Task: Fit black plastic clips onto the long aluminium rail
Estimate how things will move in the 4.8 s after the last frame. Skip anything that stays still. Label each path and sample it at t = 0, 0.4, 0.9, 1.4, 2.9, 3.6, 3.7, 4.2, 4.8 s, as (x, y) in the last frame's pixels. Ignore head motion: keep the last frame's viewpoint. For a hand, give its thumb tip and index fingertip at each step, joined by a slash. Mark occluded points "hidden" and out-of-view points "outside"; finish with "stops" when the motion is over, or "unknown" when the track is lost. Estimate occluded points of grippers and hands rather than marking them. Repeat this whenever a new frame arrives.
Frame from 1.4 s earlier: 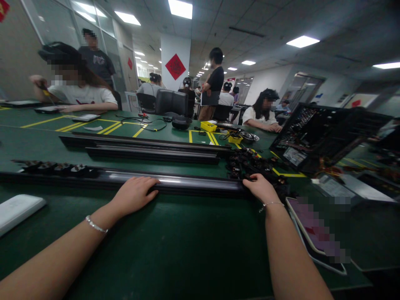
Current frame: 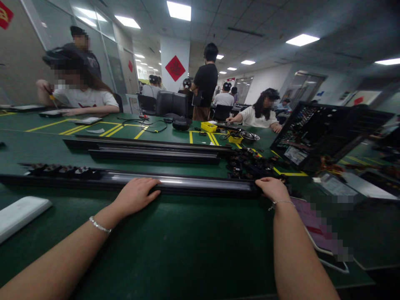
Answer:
black plastic clip: (81, 171) (81, 171) (81, 171) (88, 171) (93, 171) (103, 171) (104, 171) (111, 172) (119, 173)
left hand: (160, 191)/(161, 184) (161, 189)/(159, 184) (143, 177)/(143, 169) (98, 170)/(89, 164) (104, 171)/(94, 167) (114, 171)/(104, 165) (115, 171)/(106, 165) (122, 172)/(113, 165) (129, 173)/(121, 168)
right hand: (256, 182)/(257, 183) (256, 181)/(258, 182) (256, 179)/(259, 176) (259, 177)/(258, 172) (226, 179)/(221, 178) stops

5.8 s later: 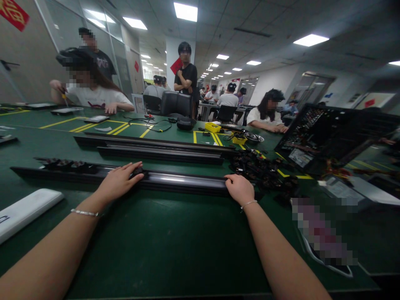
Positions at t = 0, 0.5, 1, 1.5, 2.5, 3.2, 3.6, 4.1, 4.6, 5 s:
black plastic clip: (136, 171) (140, 172) (145, 174) (152, 175) (157, 175) (169, 177) (173, 177) (178, 177) stops
left hand: (142, 175)/(141, 163) (143, 179)/(140, 166) (148, 181)/(145, 166) (154, 183)/(151, 168) (155, 182)/(154, 176) (166, 189)/(165, 176) (168, 192)/(168, 176) (172, 194)/(174, 177) stops
right hand: (229, 180)/(224, 178) (229, 180)/(224, 178) (230, 180)/(225, 178) (229, 180)/(224, 178) (230, 180)/(224, 178) (229, 180)/(224, 178) (229, 179)/(225, 178) (194, 191)/(187, 182) stops

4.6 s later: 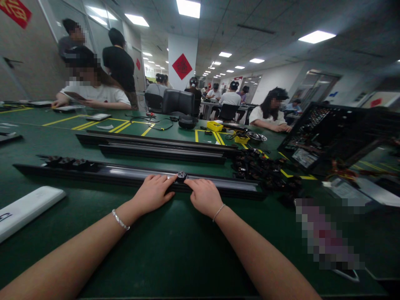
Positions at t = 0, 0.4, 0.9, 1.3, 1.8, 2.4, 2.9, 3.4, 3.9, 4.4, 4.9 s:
black plastic clip: (181, 177) (183, 177) (188, 177) (191, 178) (198, 179) (203, 180) (206, 180) (212, 180) (218, 181) (223, 182) (232, 177)
right hand: (193, 192)/(184, 182) (195, 192)/(186, 183) (200, 192)/(191, 183) (205, 192)/(195, 183) (212, 191)/(202, 184) (216, 191)/(206, 184) (218, 192)/(209, 186) (222, 191)/(216, 188) (226, 191)/(223, 191) (230, 190)/(229, 192) (225, 177)/(228, 177)

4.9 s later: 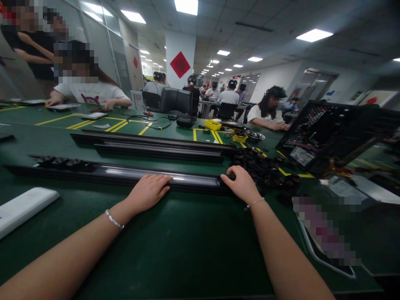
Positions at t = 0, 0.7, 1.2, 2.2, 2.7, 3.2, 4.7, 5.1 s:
black plastic clip: (231, 176) (232, 176) (236, 174) (240, 174) (247, 176) (254, 178) hidden hidden
left hand: (169, 187)/(172, 179) (169, 189)/(172, 179) (169, 189)/(172, 179) (168, 187)/(172, 180) (168, 187)/(172, 180) (168, 187)/(172, 180) (106, 159)/(95, 152) (97, 163)/(84, 156)
right hand: (223, 175)/(227, 176) (226, 177)/(228, 176) (229, 177)/(231, 179) (237, 180)/(239, 180) (245, 181)/(248, 181) (249, 183)/(256, 182) unknown

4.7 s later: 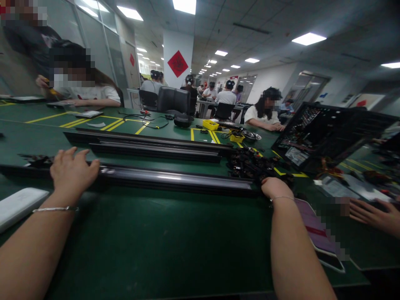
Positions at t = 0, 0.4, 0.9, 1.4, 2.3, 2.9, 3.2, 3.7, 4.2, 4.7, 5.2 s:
black plastic clip: hidden hidden (74, 162) (79, 163) (93, 164) (104, 165) (108, 166) (109, 168) (113, 169) (120, 169) (125, 169)
left hand: (102, 159)/(90, 151) (92, 163)/(79, 155) (86, 163)/(73, 157) (92, 163)/(80, 160) (106, 163)/(96, 163) (114, 165)/(105, 164) (119, 166)/(109, 165) (119, 167)/(109, 159) (121, 169)/(116, 159) (126, 171)/(122, 160) (131, 172)/(127, 161)

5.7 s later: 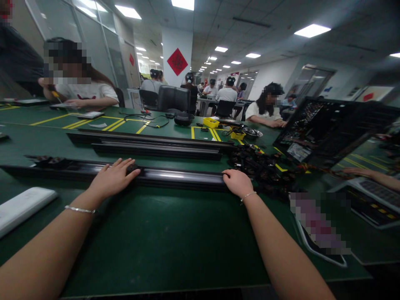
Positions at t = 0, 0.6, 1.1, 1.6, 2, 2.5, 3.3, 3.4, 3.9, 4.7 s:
black plastic clip: (132, 168) (133, 168) (142, 169) (148, 170) (148, 171) (154, 172) (161, 172) (162, 173) (166, 173) (172, 173)
left hand: (137, 171)/(135, 160) (139, 172)/(134, 160) (147, 173)/(143, 161) (153, 174)/(149, 163) (150, 176)/(147, 164) (156, 183)/(152, 166) (163, 186)/(160, 168) (164, 186)/(161, 168) unknown
right hand: (225, 175)/(222, 174) (225, 175)/(222, 175) (225, 175)/(222, 175) (225, 175)/(222, 175) (226, 175)/(222, 175) (225, 175)/(222, 175) (225, 175)/(222, 175) (225, 175)/(222, 175) (225, 175)/(221, 175) (194, 180)/(188, 174)

